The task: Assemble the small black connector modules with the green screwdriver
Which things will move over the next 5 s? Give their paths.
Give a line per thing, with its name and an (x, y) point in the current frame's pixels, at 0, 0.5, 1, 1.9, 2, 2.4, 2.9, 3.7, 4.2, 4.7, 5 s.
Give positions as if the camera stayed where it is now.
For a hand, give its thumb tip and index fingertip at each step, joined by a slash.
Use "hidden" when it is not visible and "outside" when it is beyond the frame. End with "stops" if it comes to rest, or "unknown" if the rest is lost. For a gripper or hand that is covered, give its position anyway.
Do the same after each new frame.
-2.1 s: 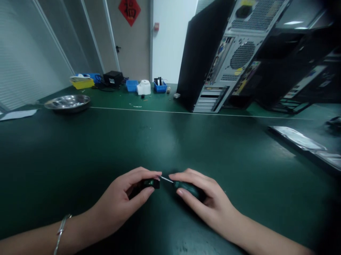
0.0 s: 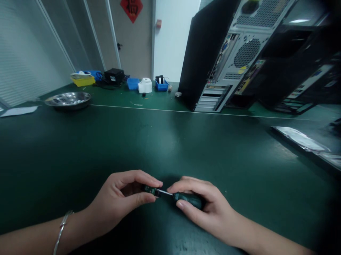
green-handled screwdriver: (181, 198) (182, 193) (181, 193) (182, 192) (182, 193) (182, 196) (183, 188) (180, 191) (173, 201) (186, 196) (185, 200)
small black connector housing: (152, 191) (149, 180) (152, 181) (154, 183) (154, 184) (154, 189) (155, 202) (157, 214) (157, 214) (166, 200) (166, 200)
small green circuit board: (150, 190) (146, 181) (151, 186) (152, 183) (152, 185) (152, 188) (156, 200) (162, 207) (165, 208) (175, 198) (173, 203)
left hand: (156, 196)/(158, 188) (150, 186)/(153, 181) (154, 189)/(162, 177) (149, 186)/(162, 179) (150, 188)/(162, 181) (154, 190)/(163, 183) (153, 194)/(163, 200) (168, 232)/(159, 202) (168, 237)/(164, 209) (163, 214)/(171, 193) (170, 216)/(173, 191)
right hand: (177, 200)/(166, 194) (178, 194)/(169, 189) (178, 195)/(168, 190) (178, 194)/(169, 190) (178, 194)/(169, 190) (178, 196)/(168, 192) (179, 190)/(172, 185) (176, 197)/(170, 188) (171, 214)/(166, 200) (178, 209)/(180, 190) (179, 211)/(180, 194)

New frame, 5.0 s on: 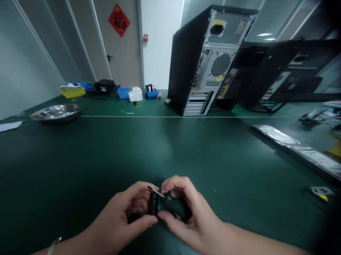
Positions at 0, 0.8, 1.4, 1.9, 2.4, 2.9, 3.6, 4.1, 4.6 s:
green-handled screwdriver: (170, 201) (168, 209) (173, 193) (167, 193) (167, 200) stops
small black connector housing: (153, 203) (154, 208) (146, 197) (143, 193) (141, 187) (139, 193) (140, 193) (142, 193) (136, 184)
small green circuit board: (159, 205) (158, 213) (146, 198) (143, 195) (141, 188) (139, 194) (140, 194) (141, 194) (136, 187)
left hand: (157, 219)/(161, 195) (160, 220)/(163, 201) (145, 203)/(153, 193) (141, 196)/(148, 179) (137, 186)/(147, 184) (143, 198)/(148, 192) (145, 200)/(148, 193) (146, 200)/(149, 194) (139, 188)/(140, 182)
right hand: (166, 213)/(165, 196) (164, 218)/(161, 199) (166, 200)/(165, 188) (165, 198)/(154, 184) (163, 204)/(148, 191) (162, 204)/(147, 194) stops

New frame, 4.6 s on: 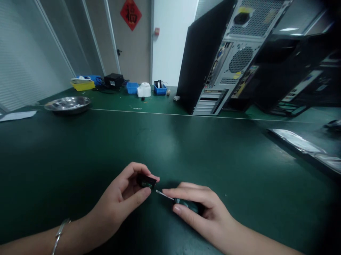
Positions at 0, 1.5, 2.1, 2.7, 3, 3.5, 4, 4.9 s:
green-handled screwdriver: (181, 203) (181, 203) (184, 195) (181, 197) (178, 202) (188, 197) (181, 207) (184, 207)
small black connector housing: (147, 181) (152, 193) (157, 210) (156, 217) (154, 217) (162, 208) (164, 211) (162, 205)
small green circuit board: (147, 185) (151, 194) (159, 209) (172, 212) (170, 211) (173, 203) (170, 213) (162, 206)
left hand: (150, 186)/(151, 179) (155, 197)/(163, 188) (160, 210)/(166, 211) (170, 248)/(159, 211) (164, 239)/(158, 215) (166, 228)/(169, 201) (173, 235)/(169, 207) (164, 210)/(168, 203)
right hand: (173, 206)/(160, 195) (173, 206)/(160, 196) (176, 196)/(163, 185) (176, 208)/(165, 195) (179, 217)/(165, 204) (176, 210)/(173, 185) (174, 221)/(167, 194) (174, 220)/(169, 199)

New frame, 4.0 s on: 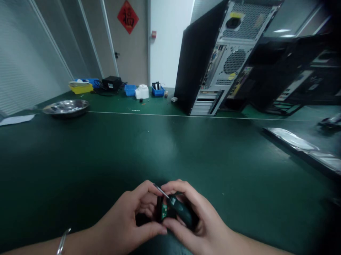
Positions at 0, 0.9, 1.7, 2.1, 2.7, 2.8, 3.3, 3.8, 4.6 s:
green-handled screwdriver: (175, 205) (178, 204) (174, 199) (175, 202) (175, 202) (175, 201) (170, 201) (170, 198) (174, 199)
small black connector housing: (160, 209) (157, 204) (149, 189) (148, 192) (146, 185) (147, 180) (156, 189) (148, 181) (148, 187)
small green circuit board: (165, 210) (158, 204) (149, 190) (147, 192) (144, 185) (145, 181) (155, 194) (151, 188) (149, 187)
left hand: (169, 232)/(165, 206) (160, 208)/(163, 201) (153, 194)/(158, 188) (154, 197)/(159, 191) (150, 190)/(154, 184) (147, 184)/(152, 178) (155, 194)/(165, 184) (150, 189)/(153, 174) (149, 192)/(151, 186)
right hand: (170, 218)/(162, 192) (169, 217)/(163, 197) (171, 203)/(156, 191) (171, 207)/(155, 196) (170, 207)/(156, 193) (171, 208)/(157, 191) (170, 214)/(157, 193) (169, 213)/(159, 185) (171, 205)/(156, 190)

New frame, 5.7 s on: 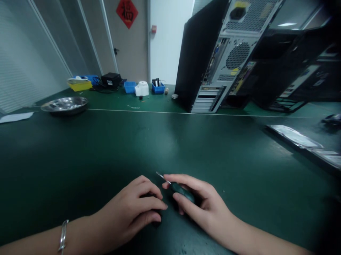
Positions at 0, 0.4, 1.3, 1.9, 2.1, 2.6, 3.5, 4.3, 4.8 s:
green-handled screwdriver: (177, 188) (174, 199) (183, 194) (181, 199) (180, 200) (183, 195) (176, 197) (177, 201) (178, 196)
small black connector housing: (156, 216) (154, 211) (160, 202) (160, 204) (161, 203) (158, 200) (148, 184) (149, 191) (149, 185)
small green circuit board: (160, 202) (164, 207) (166, 200) (165, 204) (164, 203) (158, 202) (148, 184) (148, 192) (148, 185)
left hand: (157, 212)/(167, 214) (169, 241)/(154, 208) (167, 220)/(164, 196) (170, 222)/(165, 200) (166, 207)/(165, 201) (159, 207)/(156, 201) (150, 188)/(159, 181) (156, 197)/(162, 190) (154, 189)/(160, 182)
right hand: (174, 194)/(162, 178) (174, 215)/(165, 199) (169, 206)/(171, 191) (167, 213)/(169, 199) (166, 213)/(167, 198) (173, 204)/(170, 192) (173, 202)/(160, 191) (171, 205)/(160, 196) (172, 200)/(162, 191)

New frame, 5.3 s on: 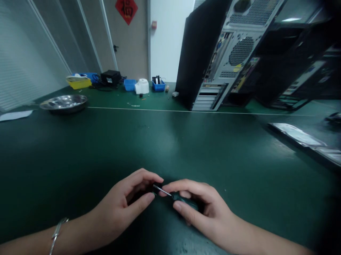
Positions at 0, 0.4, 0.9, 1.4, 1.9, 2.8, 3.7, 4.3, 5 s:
green-handled screwdriver: (177, 198) (179, 197) (180, 197) (180, 197) (181, 194) (175, 202) (187, 197) (184, 202) (183, 202)
small black connector housing: (157, 189) (149, 179) (152, 186) (152, 188) (156, 213) (157, 214) (162, 200) (161, 202) (163, 200)
small green circuit board: (156, 193) (150, 182) (150, 187) (152, 188) (158, 206) (164, 208) (171, 200) (167, 207) (165, 201)
left hand: (156, 193)/(164, 183) (150, 181)/(153, 175) (150, 190)/(158, 184) (151, 187)/(156, 185) (155, 206)/(167, 210) (164, 231)/(158, 210) (164, 214)/(163, 191) (168, 212)/(161, 198) (167, 207)/(164, 197)
right hand: (172, 202)/(161, 194) (175, 199)/(164, 190) (174, 199)/(163, 193) (176, 200)/(164, 193) (175, 196)/(164, 188) (171, 216)/(156, 187) (172, 207)/(172, 178) (168, 215)/(166, 188) (166, 214)/(166, 191)

